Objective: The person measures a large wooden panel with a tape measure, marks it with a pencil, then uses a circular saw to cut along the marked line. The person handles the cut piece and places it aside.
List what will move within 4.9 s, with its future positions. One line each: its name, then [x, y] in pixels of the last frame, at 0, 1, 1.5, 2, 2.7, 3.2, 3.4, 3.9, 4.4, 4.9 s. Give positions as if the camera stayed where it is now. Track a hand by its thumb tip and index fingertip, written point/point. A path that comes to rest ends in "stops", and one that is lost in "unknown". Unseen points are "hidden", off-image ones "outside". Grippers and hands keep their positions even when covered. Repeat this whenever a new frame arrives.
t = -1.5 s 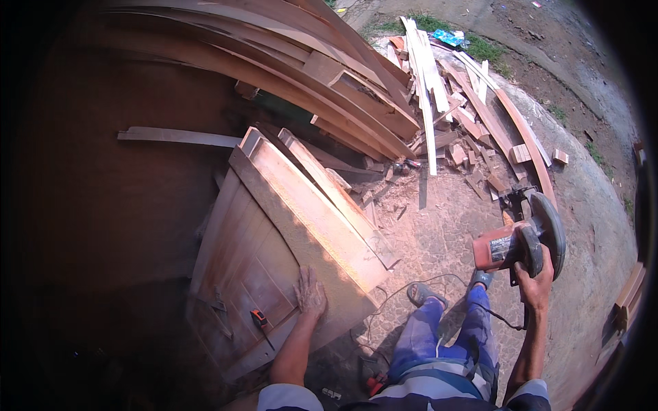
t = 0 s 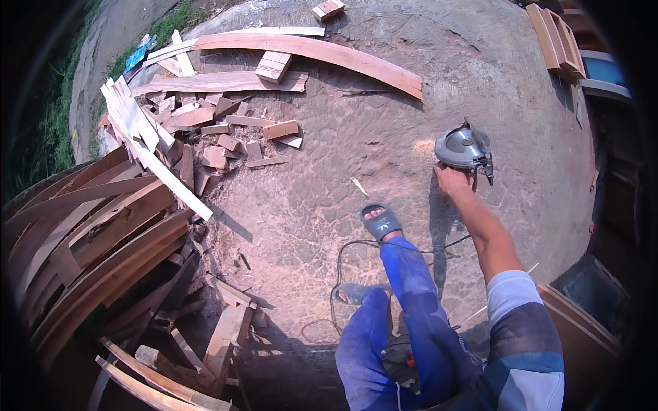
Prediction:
circular saw: [465, 151] [444, 152] [442, 167] stops
narrow wooden offcut strip: [162, 377] [162, 377] [162, 377] [153, 376] [107, 359] [101, 246] [92, 252] hidden hidden hidden
curved L-shaped plywood template: outside outside outside outside outside outside outside outside outside [197, 400]
left hand: [225, 408]/[209, 404] outside outside [243, 401]/[221, 398] [247, 409]/[226, 402] outside/[238, 408] outside/[240, 410] outside/[236, 410] outside outside
right hand: [444, 180]/[437, 168] [430, 172]/[426, 164] [216, 343]/[218, 318] [189, 370]/[188, 347] [180, 354]/[181, 326] [101, 188]/[104, 181] [76, 225]/[75, 218] [112, 311]/[105, 309] [222, 405]/[203, 401] [224, 396]/[193, 382]

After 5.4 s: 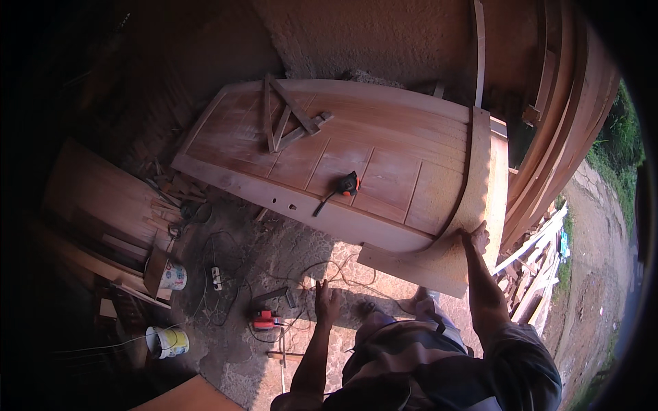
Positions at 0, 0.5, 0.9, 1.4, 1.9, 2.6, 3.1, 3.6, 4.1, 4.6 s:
curved L-shaped plywood template: [471, 209] [469, 210] [470, 218] [548, 247] [620, 268] [527, 212] [528, 183] stops
orange and black tape measure: [347, 184] [347, 184] [347, 184] [347, 184] [347, 184] [347, 184] [347, 184] [347, 184] [347, 184] [355, 171]
left hand: [339, 290]/[325, 279] [356, 306]/[347, 291] [370, 273]/[374, 272] [429, 285]/[432, 270] [506, 293]/[499, 298] [463, 271]/[457, 269] [460, 270]/[453, 268] [438, 275]/[435, 271] [297, 318]/[293, 311] [259, 320]/[259, 316]
right hand: [458, 231]/[484, 220] [450, 222]/[483, 212] [461, 234]/[477, 232] [550, 230]/[547, 231] [632, 247]/[634, 245] [504, 237]/[503, 240] [513, 209]/[522, 208] [502, 187]/[505, 178] [347, 189]/[351, 175] [358, 177]/[361, 166]

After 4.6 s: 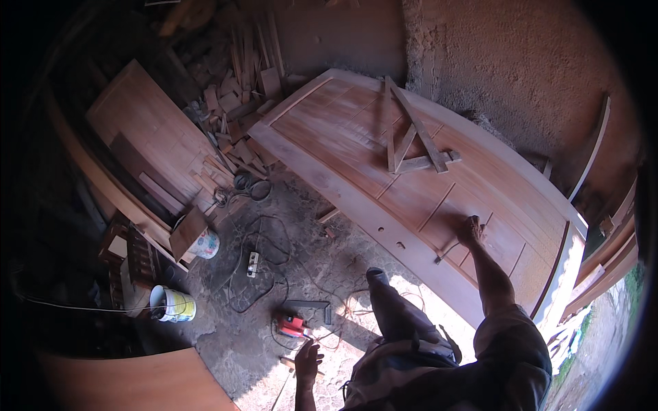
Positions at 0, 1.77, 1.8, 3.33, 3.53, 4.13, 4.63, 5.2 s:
triangular wooden square frame: [411, 136] [314, 21] [312, 18] [312, 9] [312, 9] hidden hidden hidden
orange and black tape measure: [468, 229] [476, 231] [476, 231] [476, 231] [476, 231] [476, 231] [476, 231] [482, 224]
left hand: [314, 346]/[312, 339] [283, 119]/[280, 118] [283, 120]/[281, 120] [276, 122]/[275, 121] [275, 118]/[274, 115] [349, 168]/[359, 160] [349, 180]/[360, 162] [397, 198]/[405, 181]
right hand: [459, 230]/[465, 220] [321, 43]/[334, 39] [319, 39]/[332, 35] [303, 79]/[310, 67] [296, 128]/[305, 120] [323, 251]/[329, 259] [441, 222]/[460, 230] [468, 224]/[479, 217]

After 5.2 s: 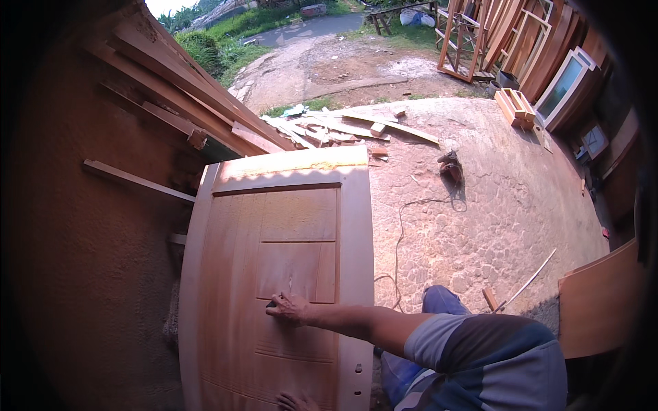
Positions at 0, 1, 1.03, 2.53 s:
orange and black tape measure: [275, 304] [455, 248] [454, 249] hidden
right hand: [283, 317]/[269, 309] [454, 255]/[461, 250] [452, 255]/[459, 251] [324, 218]/[313, 217]

